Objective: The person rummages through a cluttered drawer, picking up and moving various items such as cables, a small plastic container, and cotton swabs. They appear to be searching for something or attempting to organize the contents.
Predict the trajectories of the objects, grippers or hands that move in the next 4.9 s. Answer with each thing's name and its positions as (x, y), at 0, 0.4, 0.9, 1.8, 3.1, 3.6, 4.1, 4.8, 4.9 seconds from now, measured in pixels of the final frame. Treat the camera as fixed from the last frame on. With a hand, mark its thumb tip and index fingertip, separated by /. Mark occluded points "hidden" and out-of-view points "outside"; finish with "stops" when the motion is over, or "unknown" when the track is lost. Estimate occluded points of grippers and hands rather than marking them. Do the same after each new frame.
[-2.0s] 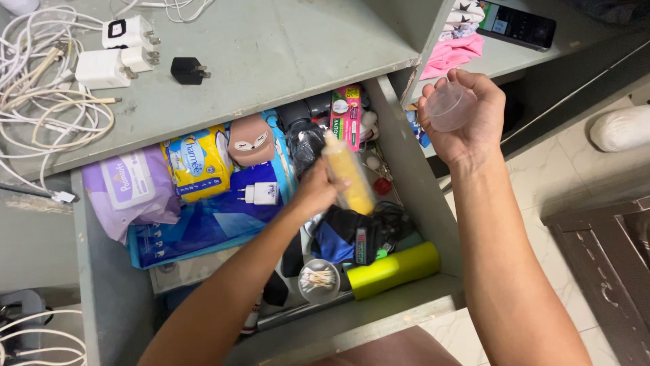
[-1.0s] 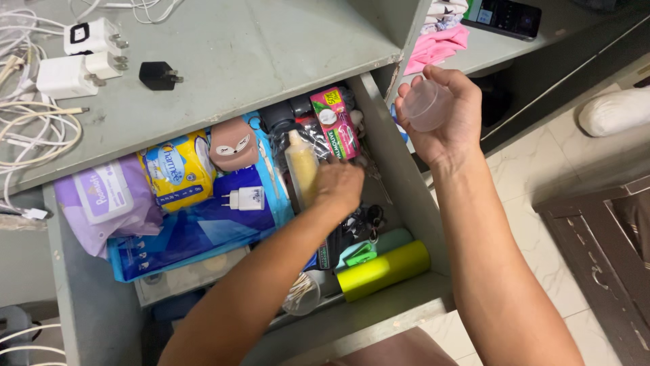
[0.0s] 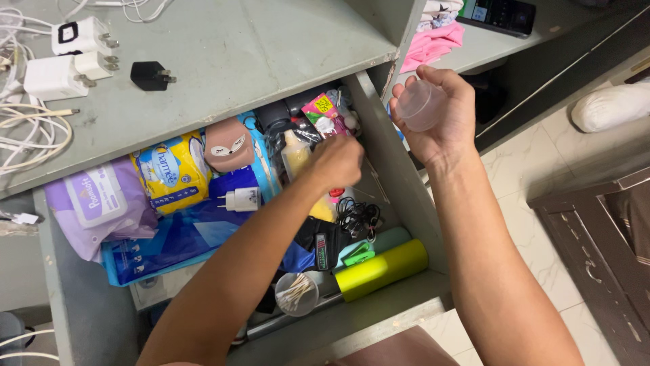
small clear plastic cup: (420, 106) (414, 110) (416, 111) (417, 109) (409, 116) (385, 140) (394, 166) (380, 150) (380, 148)
pink Palmolive sachet strip: (325, 117) (329, 123) (334, 128) (331, 117) (330, 101) (301, 95) stops
left hand: (350, 167)/(354, 164) (349, 191)/(353, 183) (356, 182)/(358, 176) (351, 160)/(351, 155) (308, 124)/(319, 108) (393, 173)/(369, 112) (407, 189)/(379, 147) (390, 170)/(367, 130) (391, 169)/(368, 129)
right hand: (433, 69)/(419, 69) (424, 75)/(410, 73) (426, 75)/(411, 74) (428, 74)/(413, 71) (417, 83)/(404, 84) (383, 109)/(377, 98) (445, 65)/(444, 65) (479, 31)/outside (484, 26)/outside

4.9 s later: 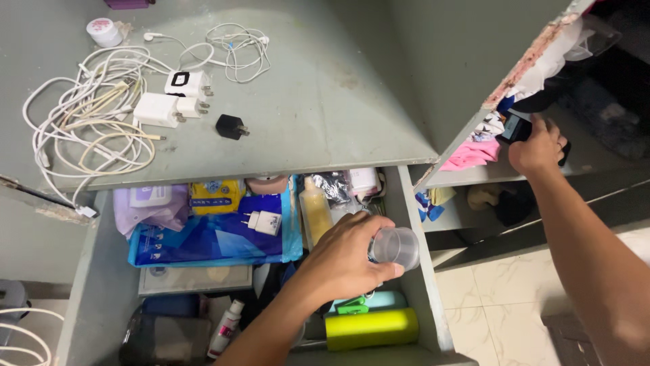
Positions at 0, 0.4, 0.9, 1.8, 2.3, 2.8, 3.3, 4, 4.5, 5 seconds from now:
small clear plastic cup: (394, 249) (395, 255) (392, 259) (401, 213) (471, 229) (496, 253) (496, 249) (491, 245) (486, 244) (484, 246)
left hand: (399, 272)/(388, 227) (398, 277)/(388, 231) (393, 282)/(386, 237) (387, 219)/(382, 193) (370, 258)/(370, 250) (372, 242)/(375, 231) (365, 223)/(366, 221) (360, 225)/(361, 223) (355, 237)/(355, 237) (349, 246)/(351, 243)
right hand: (519, 148)/(532, 114) (512, 154)/(503, 120) (541, 152)/(533, 136) (393, 235)/(404, 184) (474, 230)/(486, 217) (484, 248)/(520, 244) (474, 245)/(520, 240) (468, 242)/(512, 235) (465, 241)/(509, 234) (463, 242)/(507, 236)

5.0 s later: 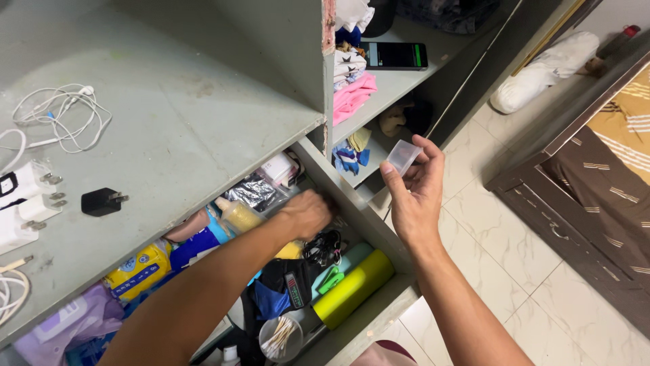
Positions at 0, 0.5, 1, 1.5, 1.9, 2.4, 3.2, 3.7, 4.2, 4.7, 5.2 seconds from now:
small clear plastic cup: (402, 158) (402, 158) (401, 159) (388, 167) (355, 179) (302, 190) (299, 177) (292, 163) (290, 165) (290, 170) (283, 186)
bunch of cotton swabs: hidden hidden hidden (328, 204) (314, 218) (277, 219) (270, 174) (264, 161) (258, 165) (261, 169) (254, 181)
left hand: (309, 227)/(309, 223) (308, 233)/(312, 222) (319, 224)/(318, 222) (321, 218)/(316, 215) (318, 219)/(320, 217) (276, 205)/(288, 199) (287, 171)/(290, 177) (280, 163)/(274, 158) (275, 165)/(271, 161) (276, 169)/(273, 165) (273, 186)/(267, 174)
right hand: (386, 166)/(414, 138) (386, 167)/(413, 141) (382, 169)/(411, 142) (372, 178)/(398, 143) (340, 196)/(352, 150) (303, 212)/(298, 160) (377, 69)/(378, 44) (398, 66)/(391, 18) (395, 66)/(387, 18) (394, 37)/(395, 20) (295, 181)/(280, 153)

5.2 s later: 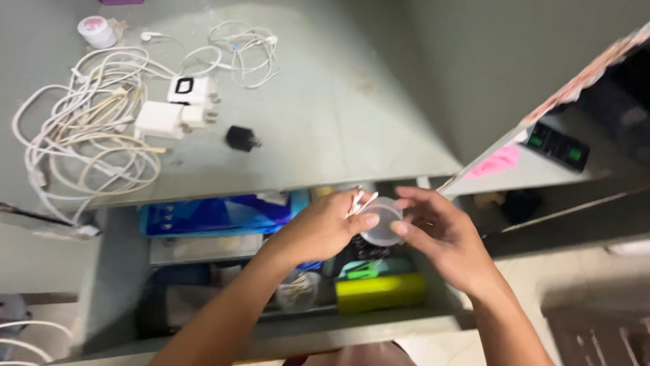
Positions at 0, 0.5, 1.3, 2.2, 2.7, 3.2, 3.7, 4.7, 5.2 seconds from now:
small clear plastic cup: (382, 222) (398, 237) (387, 275) (451, 266) (389, 286) (360, 329) (335, 363) (454, 223) (444, 228)
bottle of yellow liquid: (323, 193) (323, 193) (323, 193) (323, 193) (323, 193) (323, 193) (323, 193) (348, 225) (378, 244)
bunch of cotton swabs: (361, 202) (311, 301) (295, 337) (295, 337) (295, 337) hidden hidden hidden hidden
clear tub of cotton swabs: (298, 291) (298, 291) (298, 291) (298, 291) (298, 291) (298, 291) (304, 348) outside outside
small white cotton ball: hidden hidden hidden (290, 309) (295, 286) (289, 320) (289, 324) (288, 330) (288, 330)
left hand: (376, 218)/(371, 200) (309, 305)/(307, 298) (286, 323)/(285, 319) (293, 330)/(298, 320) (303, 298)/(308, 288) (286, 327)/(289, 316) (290, 324)/(295, 323) (353, 232)/(335, 196) (376, 226)/(360, 204)
right hand: (398, 227)/(398, 193) (403, 243)/(416, 217) (390, 283)/(405, 253) (455, 270)/(473, 246) (366, 301)/(361, 281) outside/(296, 323) outside/(294, 342) (462, 200)/(462, 210) (443, 204)/(446, 212)

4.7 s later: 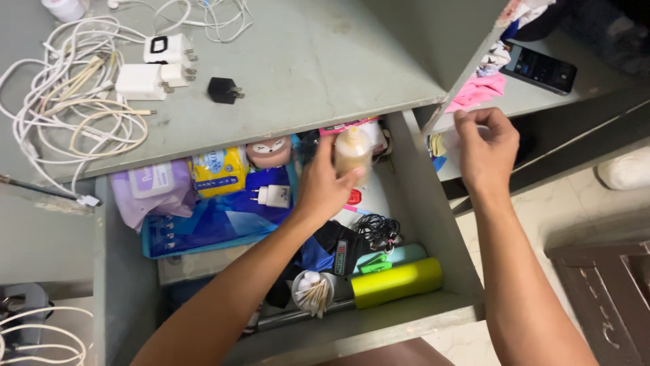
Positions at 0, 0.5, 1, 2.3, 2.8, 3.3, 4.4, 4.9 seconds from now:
small clear plastic cup: (455, 140) (446, 144) (444, 146) (410, 162) (407, 152) (382, 167) (405, 144) (437, 128)
bottle of yellow liquid: (352, 153) (390, 176) (395, 203) stops
black and blue fabric glove: (331, 250) (331, 250) (331, 250) (305, 270) (313, 280) (280, 261) (322, 285) (322, 285)
bundle of black cables: (377, 231) (377, 231) (377, 231) (347, 249) (339, 245) (327, 234) (338, 247) (338, 247)
green plastic clip: (375, 264) (375, 264) (375, 264) hidden hidden (347, 237) stops
left hand: (358, 172)/(335, 141) (380, 174)/(361, 157) (383, 183)/(375, 193) (335, 257)/(341, 238) (324, 253)/(336, 222) (330, 281)/(343, 258) (357, 190)/(366, 178) (389, 187)/(375, 181)
right hand: (459, 114)/(462, 126) (442, 118)/(446, 128) (435, 123)/(440, 132) (395, 147)/(403, 148) (402, 120)/(400, 126) (384, 130)/(368, 150) (407, 130)/(412, 119) (456, 113)/(456, 109)

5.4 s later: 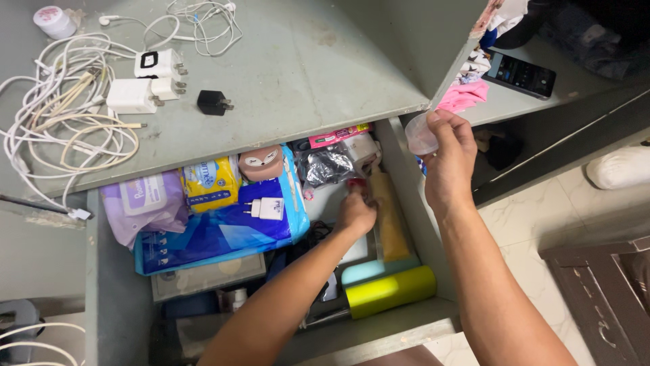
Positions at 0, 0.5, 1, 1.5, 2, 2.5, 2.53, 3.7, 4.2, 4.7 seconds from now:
small clear plastic cup: (422, 133) (417, 133) (406, 135) (409, 136) (410, 138) (410, 137) (410, 138) (404, 139) stops
pink fox-face pouch: (261, 163) (261, 163) (270, 157) (274, 157) (347, 192) (358, 211) (359, 217) (352, 196) (354, 197) (351, 208)
left hand: (379, 197)/(364, 192) (364, 199)/(366, 191) (266, 170)/(273, 153) (270, 169)/(275, 160) (341, 202)/(343, 181) (348, 218)/(359, 214) (348, 223)/(359, 219) (358, 214)/(359, 200) (333, 211)/(343, 208) (332, 214)/(342, 178)
right hand: (436, 118)/(437, 114) (429, 119)/(431, 112) (417, 120)/(416, 110) (419, 120)/(417, 112) (420, 121)/(419, 112) (420, 123)/(420, 113) (421, 123)/(420, 113) (411, 124)/(413, 115) stops

